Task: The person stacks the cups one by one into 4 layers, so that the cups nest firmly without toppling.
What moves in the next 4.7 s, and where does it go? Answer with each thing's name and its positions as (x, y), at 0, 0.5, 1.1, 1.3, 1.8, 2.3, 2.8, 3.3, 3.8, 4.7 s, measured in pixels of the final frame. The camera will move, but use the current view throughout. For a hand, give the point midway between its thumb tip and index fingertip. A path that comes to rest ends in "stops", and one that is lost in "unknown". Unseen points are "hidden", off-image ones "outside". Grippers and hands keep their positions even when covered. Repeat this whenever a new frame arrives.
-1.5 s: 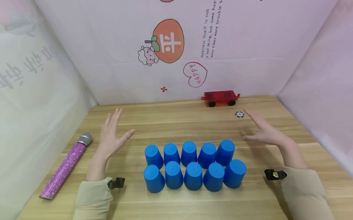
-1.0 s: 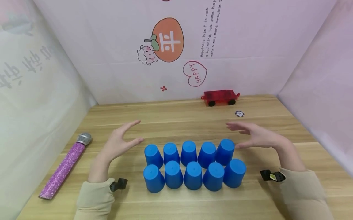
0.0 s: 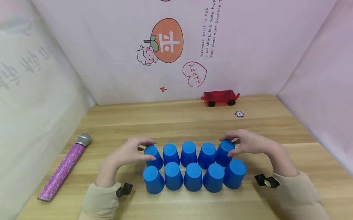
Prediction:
blue plastic cup: (224, 152) (225, 152) (226, 148) (222, 144) (212, 133) (206, 131) (200, 132) (198, 132) stops
right hand: (226, 147) (228, 148) (228, 142) (225, 138) (214, 127) (208, 125) (201, 126) (199, 126) (198, 127) (214, 123)

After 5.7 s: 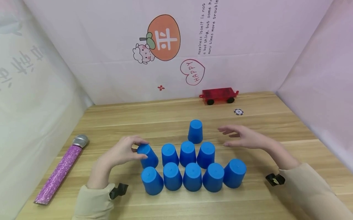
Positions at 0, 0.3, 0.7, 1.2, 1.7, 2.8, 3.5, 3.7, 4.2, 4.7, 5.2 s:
blue plastic cup: (147, 156) (145, 151) (148, 142) (156, 136) (165, 134) (177, 133) stops
blue plastic cup: (206, 155) (206, 155) (206, 155) (206, 155) (206, 155) (206, 155) (211, 152) (213, 148) (219, 137) (215, 132) (212, 132)
left hand: (151, 151) (149, 144) (152, 136) (162, 130) (172, 127) (185, 126) (187, 127) (186, 125) (172, 121) (162, 135) (162, 145)
right hand: (225, 136) (222, 138) (220, 143) (214, 147) (209, 150) (209, 151) (214, 146) (217, 142) (223, 131) (219, 126) (215, 126)

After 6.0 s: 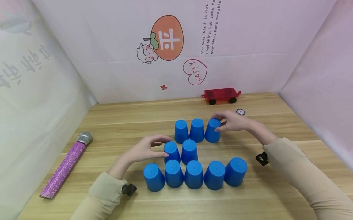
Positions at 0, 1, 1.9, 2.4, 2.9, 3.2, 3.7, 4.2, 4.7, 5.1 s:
blue plastic cup: (172, 152) (168, 152) (158, 137) (161, 134) (165, 133) stops
left hand: (173, 147) (171, 146) (161, 130) (165, 127) (169, 126) (170, 126) (170, 126) (169, 127) (169, 126) (165, 125)
right hand: (216, 125) (220, 120) (234, 126) (241, 137) (245, 152) (245, 158) (244, 164) (240, 165) stops

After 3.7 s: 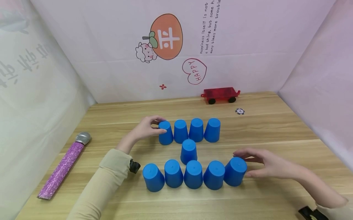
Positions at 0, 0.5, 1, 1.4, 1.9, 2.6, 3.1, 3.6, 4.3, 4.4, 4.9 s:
blue plastic cup: (236, 171) (235, 171) (235, 171) (235, 171) (237, 165) (240, 137) (229, 118) (212, 111) (205, 113) stops
left hand: (169, 126) (168, 126) (168, 126) (165, 125) (156, 128) (148, 140) (142, 145) (150, 159) (157, 171) stops
right hand: (244, 163) (240, 164) (240, 166) (240, 167) (242, 161) (246, 131) (235, 111) (217, 103) (210, 105) stops

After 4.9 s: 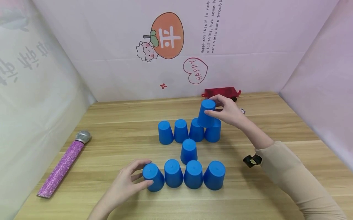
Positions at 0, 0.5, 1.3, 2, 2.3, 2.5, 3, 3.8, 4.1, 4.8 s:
blue plastic cup: (153, 177) (153, 178) (145, 162) (147, 135) (150, 127) (154, 122) (160, 115) (169, 114) (171, 114) (171, 115)
left hand: (156, 171) (156, 173) (148, 155) (149, 128) (152, 120) (155, 114) (163, 106) (173, 105) stops
right hand: (211, 106) (211, 106) (223, 101) (234, 124) (232, 134) (229, 144) (225, 162) (220, 169) stops

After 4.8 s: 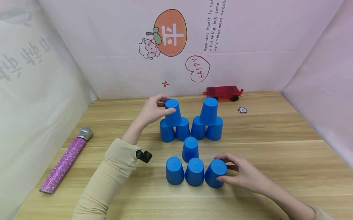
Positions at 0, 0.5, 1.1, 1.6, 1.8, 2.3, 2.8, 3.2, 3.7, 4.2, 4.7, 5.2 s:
blue plastic cup: (216, 174) (216, 173) (226, 164) (243, 140) (247, 131) (244, 109) (227, 90) (211, 86) (196, 89) (191, 98) (191, 108) (190, 110)
left hand: (176, 104) (176, 105) (169, 104) (163, 117) (162, 122) (165, 136) (172, 147) (177, 153) (180, 160) (180, 163) stops
right hand: (220, 168) (220, 167) (232, 156) (251, 134) (255, 124) (253, 101) (234, 80) (216, 76) (201, 80) (194, 91) (193, 101) (192, 103)

